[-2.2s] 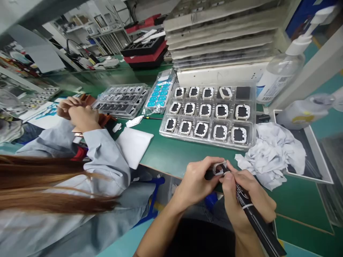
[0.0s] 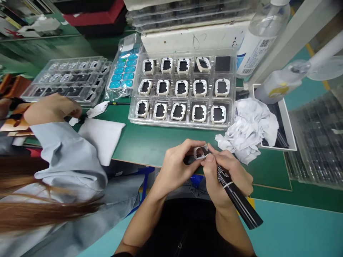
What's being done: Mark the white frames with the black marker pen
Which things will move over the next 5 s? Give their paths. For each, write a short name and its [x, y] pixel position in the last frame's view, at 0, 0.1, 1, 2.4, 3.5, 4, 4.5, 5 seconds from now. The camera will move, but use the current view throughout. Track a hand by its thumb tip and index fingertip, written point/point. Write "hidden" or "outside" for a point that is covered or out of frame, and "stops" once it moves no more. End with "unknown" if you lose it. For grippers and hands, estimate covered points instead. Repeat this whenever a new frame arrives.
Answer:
black marker pen: [235, 193] [235, 192] [240, 198] [246, 196] [244, 193] [240, 192] [237, 189] [235, 190]
white square frame: [201, 152] [201, 152] [198, 155] [229, 56] [230, 43] hidden hidden hidden
clear plastic tray of white frames: [182, 90] [182, 90] [182, 90] [182, 90] [176, 76] [131, 20] hidden hidden
left hand: [205, 157]/[206, 146] [205, 158]/[206, 146] [208, 166]/[204, 146] [200, 80]/[201, 78] [169, 91]/[153, 110] [112, 87]/[114, 107] unknown
right hand: [208, 153]/[208, 159] [208, 154]/[208, 160] [208, 161]/[211, 167] [225, 161]/[229, 165] [222, 160]/[228, 164] [222, 161]/[225, 164] [222, 160]/[222, 163] [221, 161]/[221, 165]

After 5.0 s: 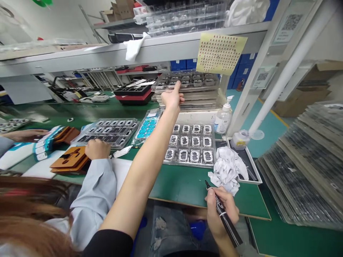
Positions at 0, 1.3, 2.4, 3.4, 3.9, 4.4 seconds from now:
black marker pen: [223, 214] [226, 215] [226, 216] [227, 216] [223, 206] hidden
white square frame: hidden hidden [186, 174] [193, 180] [193, 180] [187, 177]
right hand: [210, 190]/[211, 193] [210, 190]/[213, 193] [211, 192]/[214, 192] [215, 190]/[214, 193] [206, 186]/[211, 184] unknown

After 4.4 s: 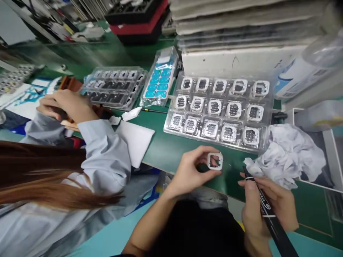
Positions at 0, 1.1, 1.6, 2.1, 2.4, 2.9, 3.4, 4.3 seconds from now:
black marker pen: hidden [256, 211] [253, 207] [249, 212] [251, 211] [252, 211] [256, 214] [253, 211]
white square frame: [215, 161] [216, 168] stops
left hand: [223, 174]/[220, 155] [219, 174]/[221, 160] [217, 173]/[221, 161] [218, 172]/[221, 161] [218, 172]/[221, 162] stops

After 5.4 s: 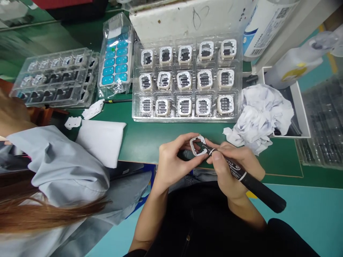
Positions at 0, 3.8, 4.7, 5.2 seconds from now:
black marker pen: [243, 178] hidden [240, 172] [236, 174]
left hand: [207, 154]/[200, 136] [206, 152]/[202, 133] [205, 148]/[203, 136] [203, 149]/[204, 136]

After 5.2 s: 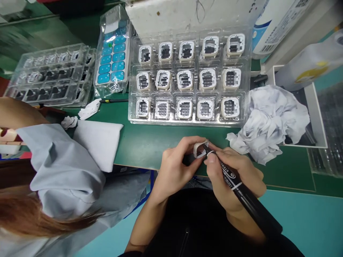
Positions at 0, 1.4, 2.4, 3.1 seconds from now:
black marker pen: [242, 191] [245, 193] [249, 194] [265, 200]
white square frame: [201, 149] [200, 150] [199, 151] [177, 128]
left hand: [205, 155]/[206, 143] [207, 157]/[205, 144] [210, 161]/[202, 143] [188, 136]/[179, 114]
right hand: [210, 154]/[209, 157] [209, 155]/[212, 159] [211, 158]/[216, 162] [224, 161]/[225, 169]

